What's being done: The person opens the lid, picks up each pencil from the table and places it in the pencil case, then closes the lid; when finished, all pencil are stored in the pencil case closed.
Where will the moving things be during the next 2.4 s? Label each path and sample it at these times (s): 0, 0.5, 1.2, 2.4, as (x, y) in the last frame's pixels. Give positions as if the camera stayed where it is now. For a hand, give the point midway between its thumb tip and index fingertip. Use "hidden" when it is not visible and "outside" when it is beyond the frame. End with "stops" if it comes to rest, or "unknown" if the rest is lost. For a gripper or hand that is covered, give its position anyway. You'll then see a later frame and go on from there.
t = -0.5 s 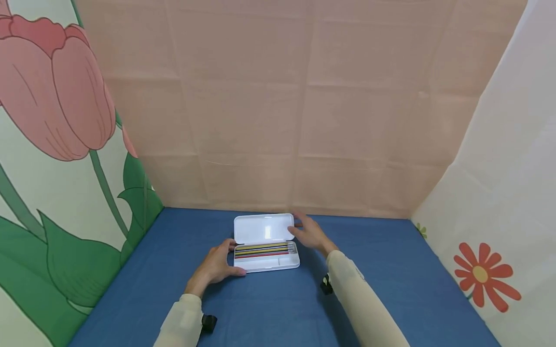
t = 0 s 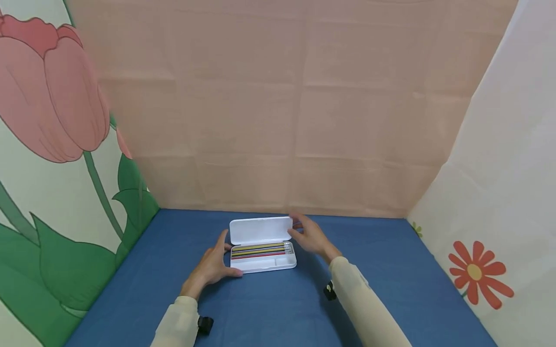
left hand: (232, 250) (239, 243) (243, 249) (245, 254)
right hand: (285, 222) (287, 230) (283, 247) (281, 252)

